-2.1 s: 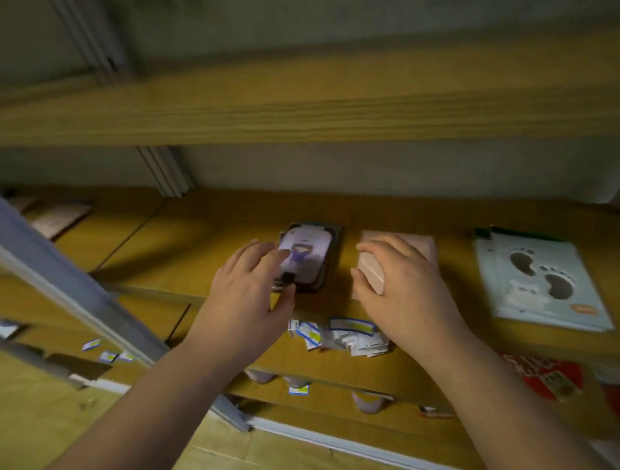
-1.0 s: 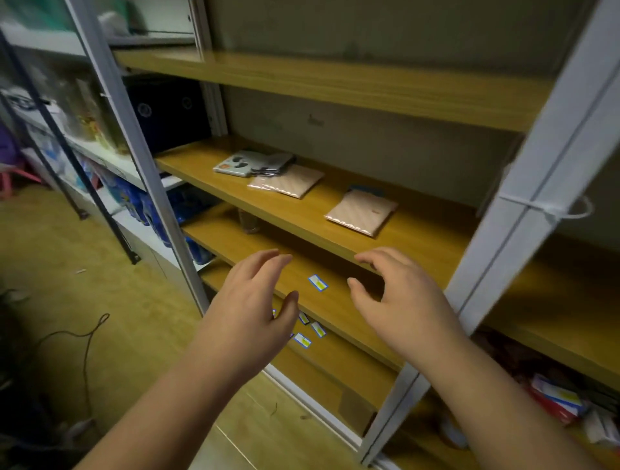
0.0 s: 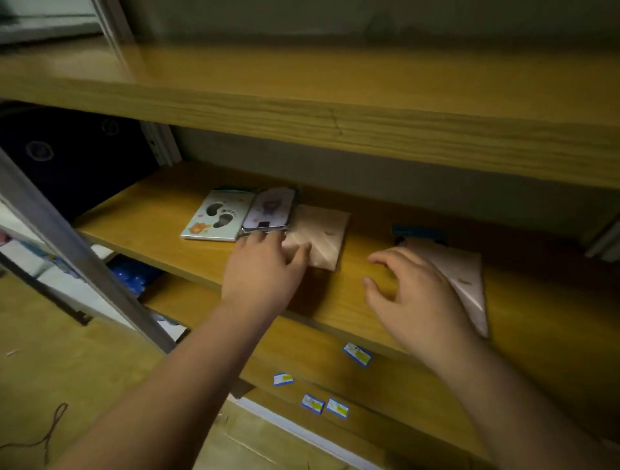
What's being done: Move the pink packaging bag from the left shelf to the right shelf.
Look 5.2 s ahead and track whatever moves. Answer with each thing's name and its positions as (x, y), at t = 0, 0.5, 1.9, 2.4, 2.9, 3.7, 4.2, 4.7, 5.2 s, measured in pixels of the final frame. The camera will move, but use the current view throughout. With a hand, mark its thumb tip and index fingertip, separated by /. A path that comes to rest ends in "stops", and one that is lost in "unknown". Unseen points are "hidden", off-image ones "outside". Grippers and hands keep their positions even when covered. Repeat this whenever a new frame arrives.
pink quilted packaging bag: (316, 235) (313, 241) (350, 282) (435, 378) hidden outside outside outside hidden
pink quilted packaging bag: (450, 281) (450, 281) (463, 315) outside hidden hidden hidden hidden outside
left hand: (308, 244)/(282, 234) (311, 257)/(274, 219) (327, 291)/(334, 271) (421, 439)/(432, 378) unknown
right hand: (365, 278)/(366, 256) (353, 269)/(362, 246) (472, 309)/(496, 306) outside unknown

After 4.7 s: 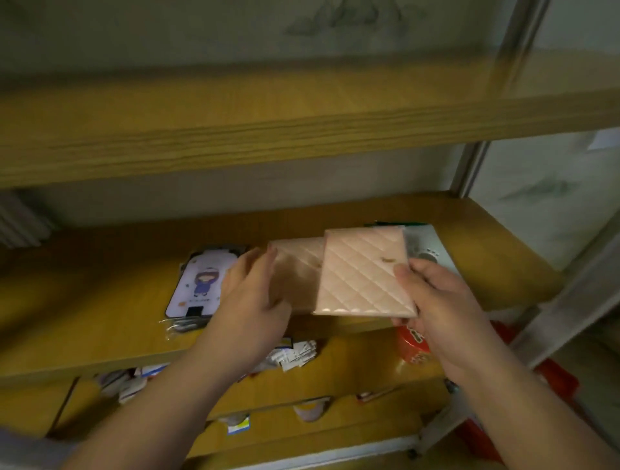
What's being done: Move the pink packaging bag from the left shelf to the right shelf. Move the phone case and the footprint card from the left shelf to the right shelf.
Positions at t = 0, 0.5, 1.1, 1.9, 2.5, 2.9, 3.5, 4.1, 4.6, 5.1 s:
pink quilted packaging bag: (364, 272) (309, 264) stops
left hand: (283, 295)/(275, 244) (244, 310)/(230, 262) (189, 331)/(161, 281) outside outside outside outside outside outside outside
right hand: (397, 265)/(393, 256) (328, 257)/(340, 252) (263, 298)/(270, 265) outside outside outside outside outside outside outside

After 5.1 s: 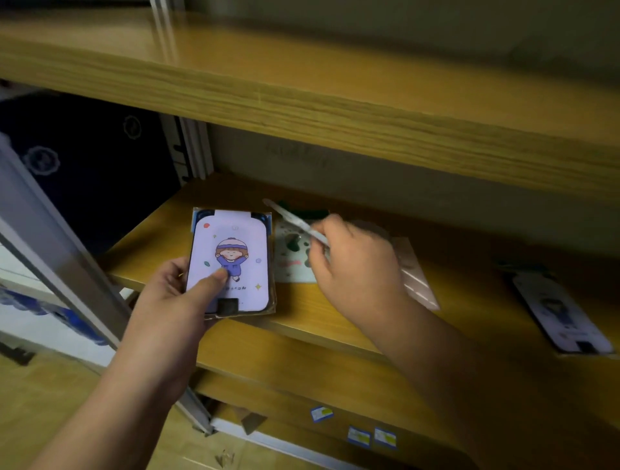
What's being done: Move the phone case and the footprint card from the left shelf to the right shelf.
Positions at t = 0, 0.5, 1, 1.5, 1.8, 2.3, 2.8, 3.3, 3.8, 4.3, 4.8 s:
purple cartoon phone case: (231, 262) (359, 307) outside outside outside outside outside outside stops
footprint card with orange bear: (302, 226) (513, 324) outside outside outside outside outside outside outside outside hidden
left hand: (224, 270)/(217, 259) (357, 328)/(348, 305) outside outside outside outside outside outside outside outside outside
right hand: (312, 243)/(317, 238) (525, 342)/(545, 344) outside unknown

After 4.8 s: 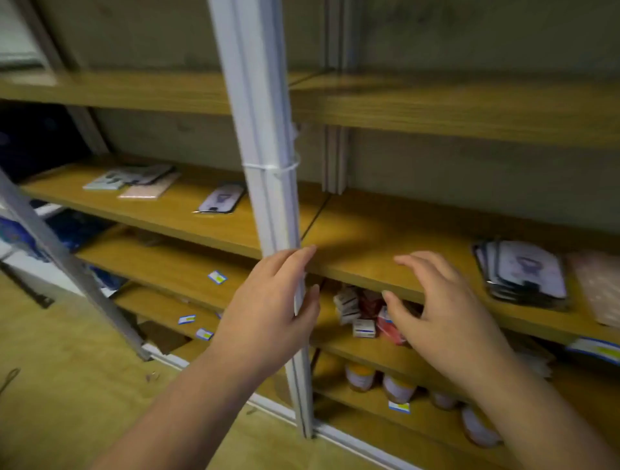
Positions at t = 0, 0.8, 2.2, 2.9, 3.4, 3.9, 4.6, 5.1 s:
footprint card with red cat: (111, 178) (111, 178) (104, 175) (63, 166) (71, 160) (102, 180) (175, 273) (384, 331)
purple cartoon phone case: (148, 173) (148, 173) (148, 173) (146, 174) (148, 174) (160, 180) (223, 288) (481, 390)
left hand: (315, 288)/(312, 245) (85, 249)/(86, 219) (103, 185)/(89, 169) (57, 171)/(59, 167) (65, 166)/(69, 163) (97, 190)/(103, 181) (167, 283)/(183, 264) (369, 333)/(378, 312)
right hand: (384, 292)/(393, 254) (146, 247)/(156, 223) (113, 191)/(126, 180) (130, 176)/(162, 168) (145, 170)/(153, 174) (166, 180)/(162, 176) (229, 297)/(251, 294) (538, 434)/(518, 418)

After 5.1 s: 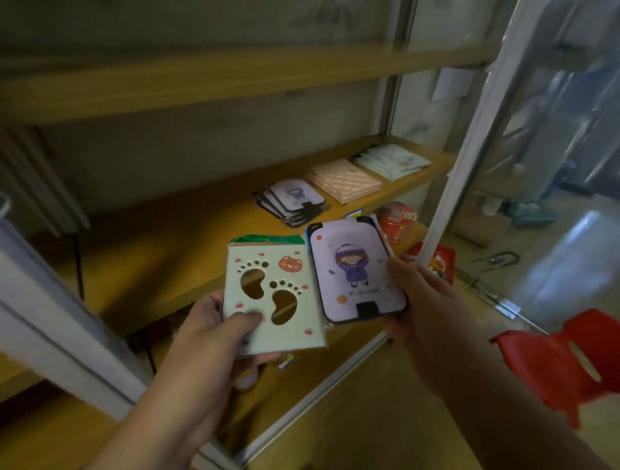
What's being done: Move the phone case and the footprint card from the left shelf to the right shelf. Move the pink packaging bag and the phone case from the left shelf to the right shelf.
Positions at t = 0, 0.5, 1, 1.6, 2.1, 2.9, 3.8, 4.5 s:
footprint card with red cat: (272, 295) (264, 206) (281, 176) (393, 147) (394, 155) stops
purple cartoon phone case: (355, 268) (330, 190) (297, 189) stops
left hand: (261, 309)/(252, 289) (262, 211)/(248, 202) (284, 181)/(263, 177) (397, 150)/(384, 141) (406, 156)/(386, 147) (244, 283)/(201, 257) outside outside
right hand: (391, 261)/(375, 267) (346, 186)/(345, 191) (322, 167)/(328, 172) (436, 156)/(428, 147) (436, 151)/(428, 141) (278, 224)/(261, 211) outside outside

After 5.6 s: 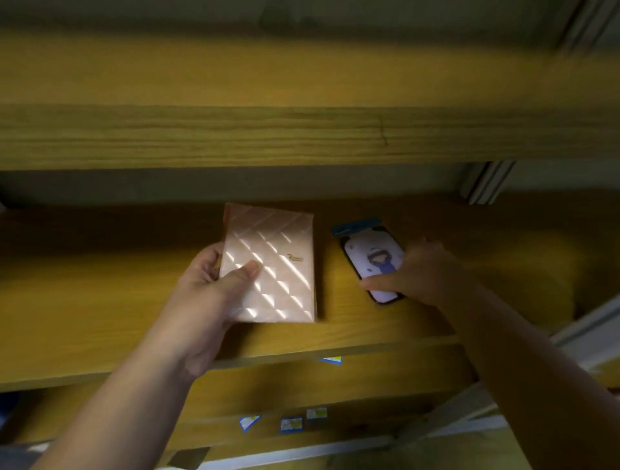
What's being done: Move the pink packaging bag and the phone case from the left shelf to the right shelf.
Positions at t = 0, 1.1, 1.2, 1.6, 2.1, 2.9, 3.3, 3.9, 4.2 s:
pink quilted packaging bag: (270, 264) (610, 394) outside outside outside outside outside outside outside
purple cartoon phone case: (375, 260) outside outside outside outside outside outside outside outside
left hand: (257, 265)/(255, 250) outside/(595, 365) outside outside outside outside outside outside outside
right hand: (361, 286)/(400, 259) outside outside outside outside outside outside outside outside

